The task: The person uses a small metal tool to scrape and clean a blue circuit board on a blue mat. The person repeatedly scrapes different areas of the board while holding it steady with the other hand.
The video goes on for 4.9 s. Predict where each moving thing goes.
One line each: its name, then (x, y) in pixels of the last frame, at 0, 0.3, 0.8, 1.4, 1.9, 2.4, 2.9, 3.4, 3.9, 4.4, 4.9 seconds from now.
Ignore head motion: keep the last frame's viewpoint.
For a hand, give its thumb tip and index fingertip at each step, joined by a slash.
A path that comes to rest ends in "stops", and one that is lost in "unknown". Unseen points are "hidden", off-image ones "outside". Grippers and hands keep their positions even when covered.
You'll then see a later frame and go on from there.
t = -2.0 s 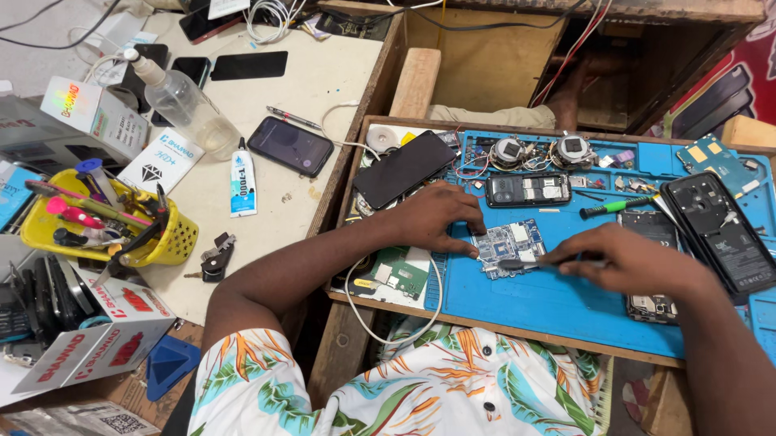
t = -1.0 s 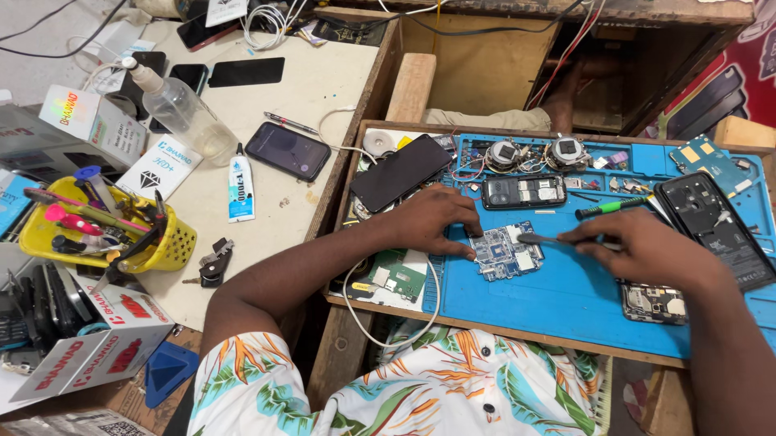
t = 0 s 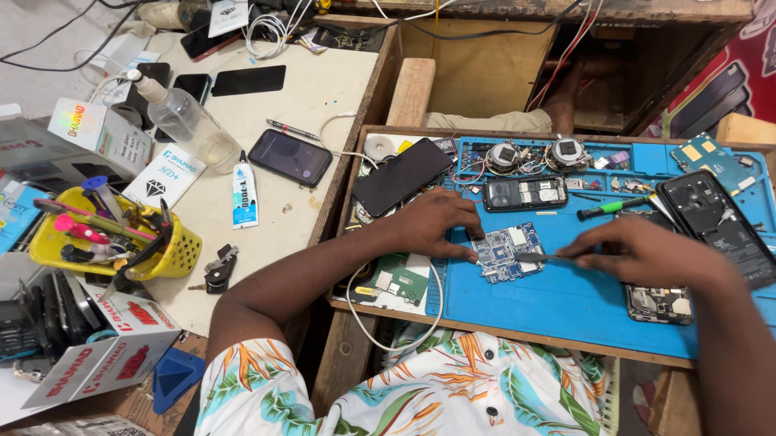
small brush tool with dark head and white handle: (553, 258) (566, 261) (572, 252) (567, 246) (565, 269) (552, 252) (540, 239) (516, 245) (539, 241) stops
left hand: (474, 263)/(476, 239) (472, 263)/(476, 239) (471, 263)/(474, 240) (471, 262)/(474, 240) (471, 263)/(475, 240) (473, 264)/(475, 240) (471, 262)/(473, 239) (471, 264)/(474, 240) (476, 249)/(476, 231) (476, 213)/(470, 207) (478, 223)/(474, 219)
right hand: (578, 269)/(558, 254) (584, 269)/(567, 256) (591, 260)/(574, 246) (592, 255)/(576, 239) (590, 276)/(573, 261) (572, 263)/(555, 247) (573, 261)/(539, 238) (554, 262)/(527, 241) (571, 260)/(539, 236) stops

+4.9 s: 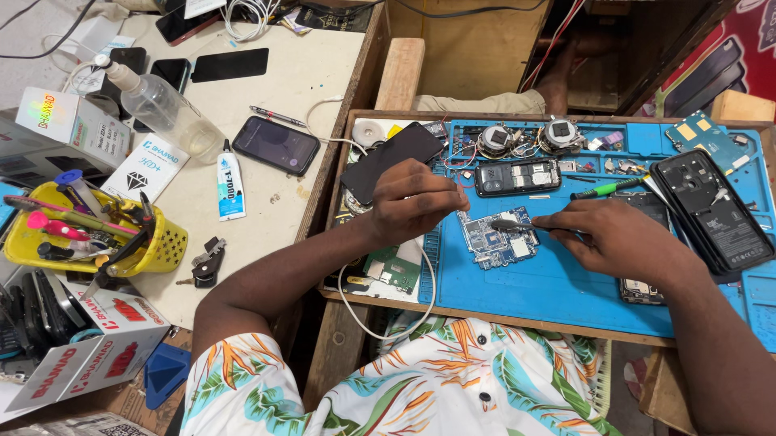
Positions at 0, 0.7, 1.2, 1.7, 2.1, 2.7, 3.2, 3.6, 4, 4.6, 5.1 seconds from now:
small brush tool with dark head and white handle: (529, 228) (529, 229) (529, 228) (529, 228) (529, 229) (528, 230) (526, 229) (509, 238) (520, 230) (517, 233) (535, 221)
left hand: (468, 208)/(463, 204) (470, 221)/(464, 215) (472, 223)/(464, 217) (472, 226)/(468, 228) (465, 225)/(454, 222) (466, 193)/(435, 192) (471, 240)/(488, 199) (472, 244)/(495, 208) (472, 245)/(481, 216) stops
right hand: (560, 244)/(531, 222) (558, 245)/(529, 221) (559, 245)/(532, 221) (557, 244)/(534, 221) (556, 244)/(534, 222) (554, 246)/(534, 224) (560, 247)/(527, 223) (556, 257)/(519, 232) (560, 247)/(523, 224) (558, 248)/(521, 228) (567, 245)/(529, 218)

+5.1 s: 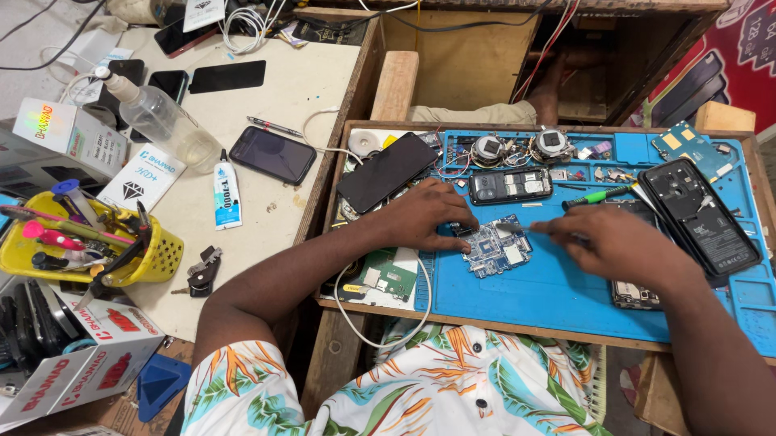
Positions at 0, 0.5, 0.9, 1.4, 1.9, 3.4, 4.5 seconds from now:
small brush tool with dark head and white handle: (529, 230) (507, 245) (519, 240) (505, 243) (526, 234) (517, 240) (484, 244)
left hand: (467, 254)/(473, 230) (465, 256)/(469, 233) (465, 254)/(470, 232) (463, 254)/(470, 231) (465, 254)/(471, 232) (461, 255)/(471, 231) (452, 265)/(492, 198)
right hand: (560, 254)/(523, 228) (552, 258)/(517, 239) (548, 255)/(517, 235) (546, 257)/(521, 243) (551, 254)/(523, 232) (551, 255)/(517, 237) (516, 255)/(484, 241)

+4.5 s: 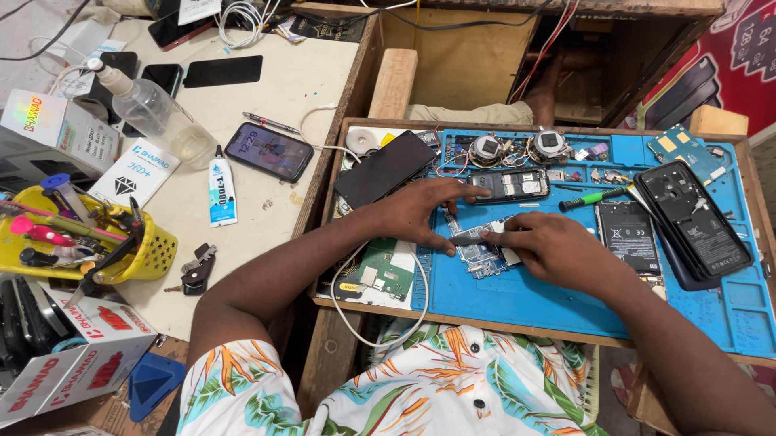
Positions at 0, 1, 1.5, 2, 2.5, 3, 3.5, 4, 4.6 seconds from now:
small brush tool with dark head and white handle: (480, 240) (475, 229) (490, 236) (517, 253) (520, 253) (524, 245) (531, 238) (528, 224) (532, 215)
left hand: (448, 260)/(489, 194) (449, 255)/(488, 187) (449, 257)/(484, 194) (457, 254)/(482, 208) (456, 253)/(479, 210) (456, 254)/(477, 212) (458, 254)/(474, 213) (458, 255)/(474, 214) (459, 257)/(472, 220)
right hand: (512, 251)/(481, 237) (512, 244)/(479, 225) (524, 251)/(491, 235) (547, 261)/(521, 249) (554, 258)/(520, 246) (564, 251)/(532, 237) (567, 247)/(531, 233) (571, 235)/(539, 218) (567, 232)/(536, 214)

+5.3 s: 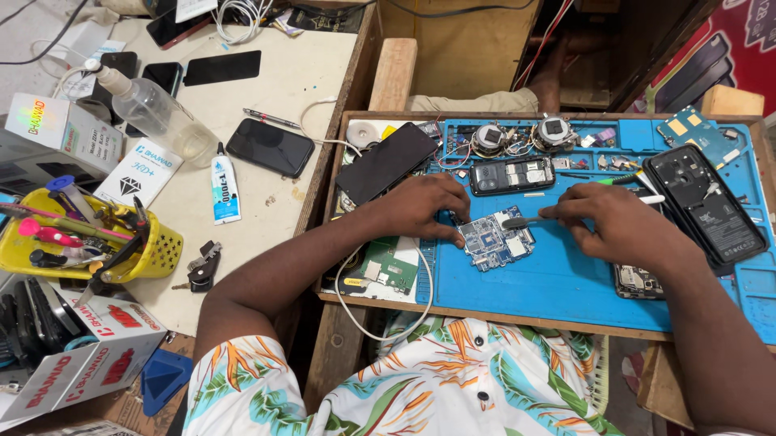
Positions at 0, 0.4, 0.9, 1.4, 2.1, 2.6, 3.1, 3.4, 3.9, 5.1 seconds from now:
small brush tool with dark head and white handle: (537, 220) (542, 209) (508, 232) (527, 213) (526, 224) (519, 246) (547, 217) (546, 220) (539, 207) (511, 227)
left hand: (460, 250)/(462, 223) (460, 251)/(461, 224) (460, 251)/(466, 218) (459, 250)/(475, 210) stops
right hand: (572, 234)/(537, 213) (571, 229)/(542, 204) (550, 245)/(516, 226) (554, 238)/(522, 211) (562, 243)/(521, 221) (559, 255)/(533, 243) (584, 229)/(550, 210) (575, 233)/(547, 212) (584, 222)/(550, 203) (554, 241)/(510, 220)

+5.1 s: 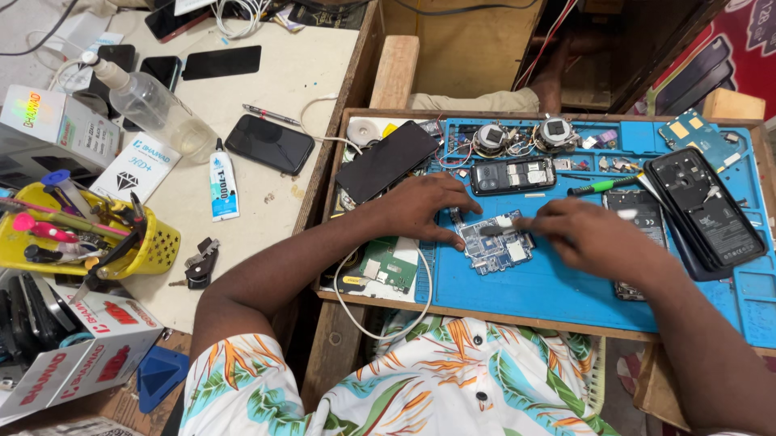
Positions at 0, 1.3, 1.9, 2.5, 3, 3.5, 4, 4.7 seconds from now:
small brush tool with dark head and white handle: (513, 228) (515, 250) (541, 236) (547, 235) (552, 235) (536, 249) (546, 215) (545, 226)
right hand: (556, 242)/(512, 220) (563, 252)/(520, 237) (579, 241)/(542, 224) (582, 238)/(547, 223) (585, 241)/(547, 224) (574, 251)/(537, 235) (581, 226)/(545, 209) (581, 230)/(542, 217)

